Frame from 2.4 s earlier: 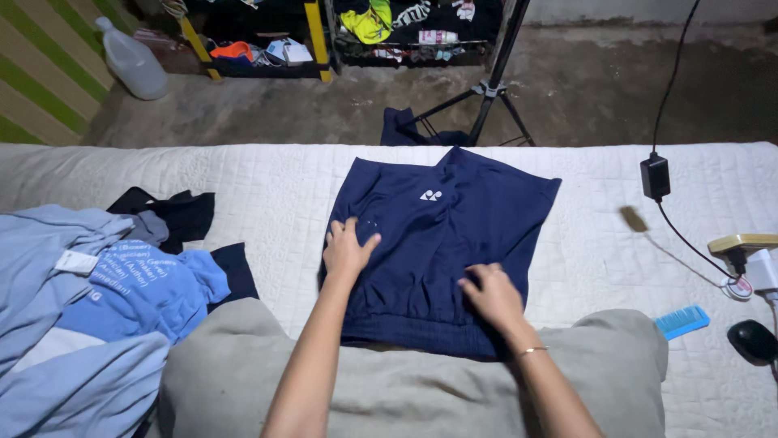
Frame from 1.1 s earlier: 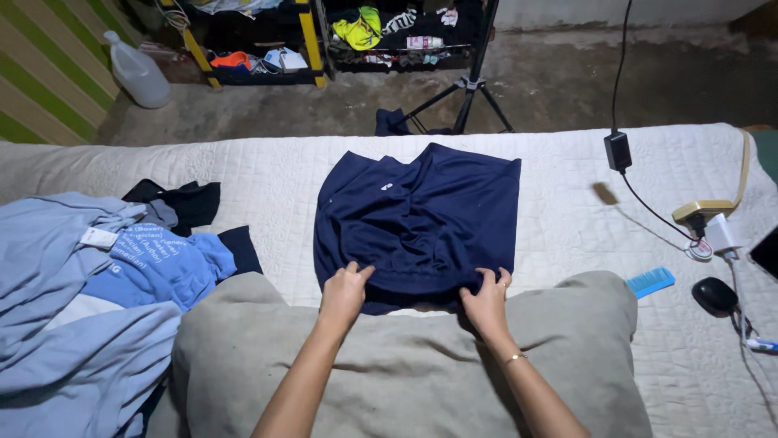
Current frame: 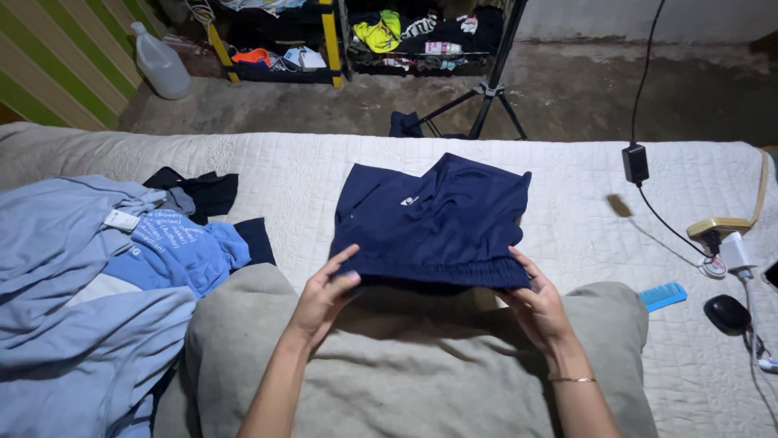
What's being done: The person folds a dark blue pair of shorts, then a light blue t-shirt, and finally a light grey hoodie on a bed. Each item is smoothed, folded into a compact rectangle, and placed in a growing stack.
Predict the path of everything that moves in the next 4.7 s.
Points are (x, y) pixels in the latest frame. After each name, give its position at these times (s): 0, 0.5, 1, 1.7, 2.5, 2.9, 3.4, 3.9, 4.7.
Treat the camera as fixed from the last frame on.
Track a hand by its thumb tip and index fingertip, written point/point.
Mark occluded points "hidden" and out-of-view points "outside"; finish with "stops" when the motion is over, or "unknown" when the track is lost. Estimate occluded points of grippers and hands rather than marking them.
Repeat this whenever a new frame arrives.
navy Yonex shorts: (432, 229) (442, 261) (465, 171) (436, 231) (431, 233) (436, 225) (436, 252) (402, 220) (414, 209)
left hand: (354, 282)/(356, 251) (331, 246)/(326, 208) (375, 116)/(367, 83) (351, 256)/(336, 227) (388, 309)/(395, 280) (378, 285)/(390, 272) (381, 320)/(387, 309) (339, 269)/(335, 276) (396, 269)/(384, 259)
right hand: (512, 293)/(509, 252) (558, 262)/(548, 233) (585, 158)/(605, 156) (422, 321)/(418, 309) (540, 290)/(554, 268) (552, 252)/(553, 235) (565, 234)/(568, 235) (467, 154)/(470, 127) (393, 269)/(408, 235)

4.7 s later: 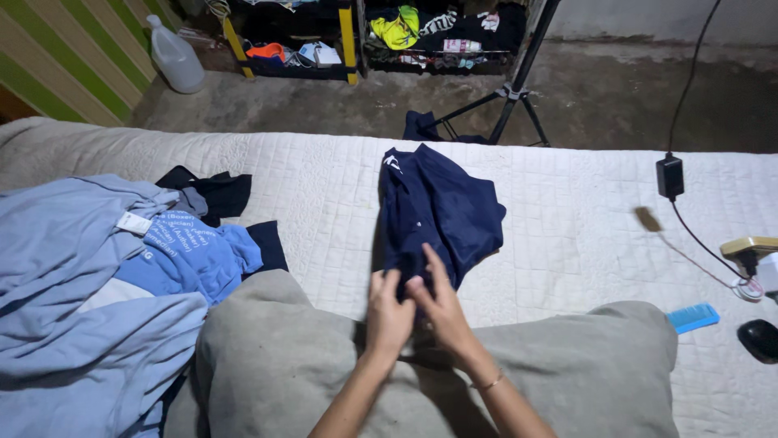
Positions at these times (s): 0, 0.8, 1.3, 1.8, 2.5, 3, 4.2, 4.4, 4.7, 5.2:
navy Yonex shorts: (435, 221) (462, 241) (469, 242) (506, 244) (520, 241) (452, 242) stops
left hand: (414, 284)/(401, 272) (471, 289)/(478, 273) (489, 293)/(481, 265) (427, 288)/(441, 273) (386, 248)/(387, 239) (405, 180)/(406, 159) (413, 212)/(419, 196) (409, 204)/(418, 190) (424, 195)/(428, 175) (434, 218)/(434, 199)
right hand: (412, 285)/(428, 248) (488, 294)/(496, 270) (490, 300)/(494, 274) (596, 251)/(579, 215) (645, 230)/(647, 206) (543, 233)/(541, 241) (549, 257)/(546, 267) stops

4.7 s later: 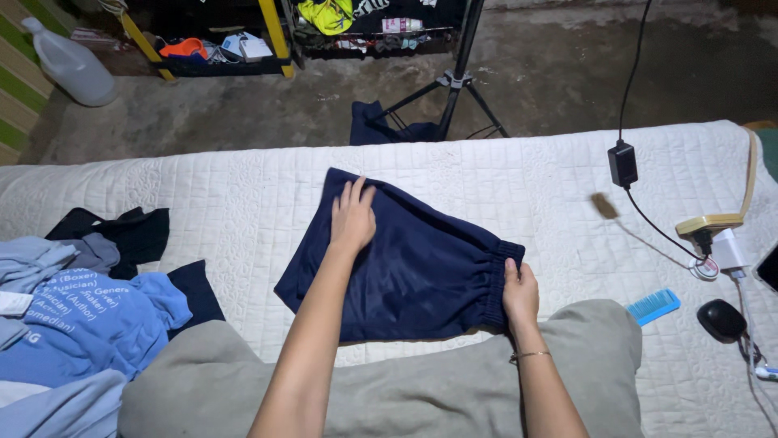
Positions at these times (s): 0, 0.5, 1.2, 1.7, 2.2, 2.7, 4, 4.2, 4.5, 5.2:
navy Yonex shorts: (401, 262) (402, 266) (417, 269) (360, 259) (394, 262) (401, 260) (423, 284) (428, 287) (428, 287) (388, 269)
left hand: (370, 211)/(372, 187) (381, 240)/(379, 218) (419, 274)/(431, 263) (291, 248)/(295, 239) (440, 247)/(441, 221) (435, 265)/(407, 238) (480, 301)/(478, 274) (457, 307)/(451, 270) (447, 312)/(436, 275) (330, 256)/(359, 255)
right hand: (509, 261)/(507, 274) (509, 261)/(510, 274) (528, 243)/(518, 250) (489, 244)/(475, 252) (471, 256)/(459, 261) (473, 258)/(460, 263) (492, 256)/(471, 252) (477, 258)/(461, 255) (468, 264)/(457, 263) (435, 230)/(421, 240)

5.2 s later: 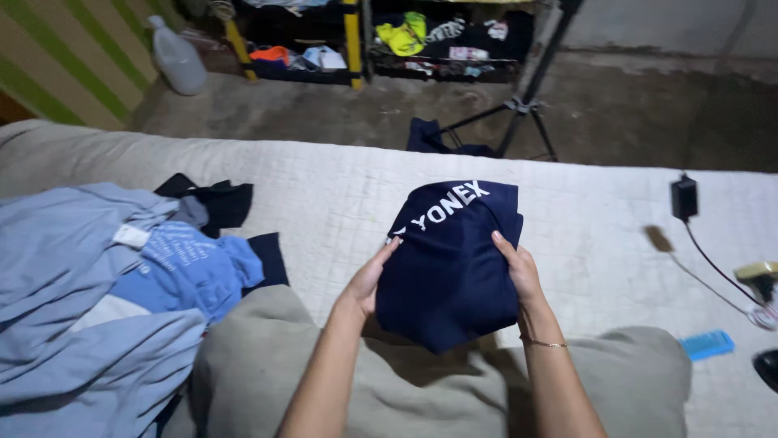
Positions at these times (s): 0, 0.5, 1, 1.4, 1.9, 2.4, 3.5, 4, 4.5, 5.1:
navy Yonex shorts: (450, 262) (336, 247) (279, 162) (297, 184) (310, 189) stops
light blue printed t-shirt: (188, 270) (188, 270) (188, 270) (188, 270) (188, 270) (188, 270) (188, 270) (188, 270) (188, 270) (207, 260)
pale blue-grey hoodie: (73, 304) (73, 304) (73, 304) (73, 304) (73, 304) (73, 304) (3, 409) outside outside (12, 212)
left hand: (398, 242)/(422, 247) (296, 221)/(292, 212) (192, 197)/(224, 198) (238, 202)/(229, 212) (253, 240)/(240, 220) (133, 302)/(125, 280) (7, 378)/outside outside outside (90, 356)/(72, 320)
right hand: (497, 234)/(481, 243) (377, 229)/(365, 237) (297, 162)/(290, 170) (305, 212)/(291, 213) (309, 238)/(305, 237) (240, 274)/(229, 264) (153, 335)/(148, 305) (59, 258)/(79, 244) (71, 235)/(67, 222) (198, 283)/(215, 269)

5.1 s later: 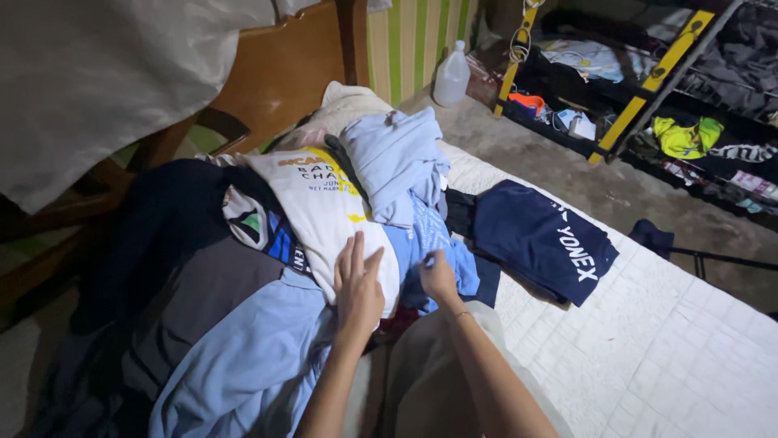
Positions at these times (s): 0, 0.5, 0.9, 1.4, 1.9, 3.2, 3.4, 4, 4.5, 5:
light blue printed t-shirt: (435, 249) (430, 250) (444, 262) (625, 320) (658, 406) (667, 383) stops
pale blue-grey hoodie: (395, 161) (395, 161) (395, 161) (395, 161) (395, 161) (491, 201) (475, 197) (449, 169) (261, 249) (375, 245)
left hand: (372, 279)/(381, 249) (381, 282)/(375, 244) (431, 265)/(411, 215) (550, 303)/(558, 261) (671, 373)/(709, 333) (506, 230)/(464, 181) (484, 211)/(455, 185) (450, 217)/(441, 204) (328, 265)/(277, 270) (535, 327)/(523, 290)
right hand: (417, 262)/(430, 258) (461, 250)/(450, 254) (469, 298)/(462, 281) (723, 354)/(724, 339) outside (575, 290)/(596, 267) (548, 266)/(565, 248) (474, 181)/(469, 168) (333, 219)/(316, 213) (560, 313)/(548, 304)

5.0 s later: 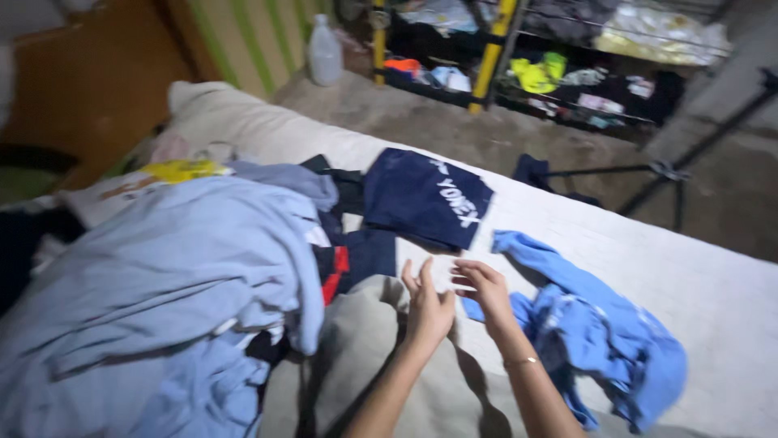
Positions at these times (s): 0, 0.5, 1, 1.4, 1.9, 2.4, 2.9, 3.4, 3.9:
light blue printed t-shirt: (590, 331) (590, 337) (613, 336) (649, 361) (569, 343) (560, 345) (573, 351) (582, 367) (654, 286)
left hand: (446, 289)/(428, 257) (553, 322)/(522, 291) (512, 276)/(498, 264) (508, 260)/(501, 234) (527, 372)/(479, 330) (496, 336)/(500, 338) (496, 306)/(504, 294) (467, 294)/(476, 294) (522, 197)/(532, 195)
right hand: (466, 269)/(455, 263) (643, 343)/(639, 336) (710, 374)/(703, 362) (742, 397)/(709, 376) (641, 410)/(608, 388) (606, 384)/(657, 387) (674, 381)/(653, 370) (701, 423)/(691, 423) outside

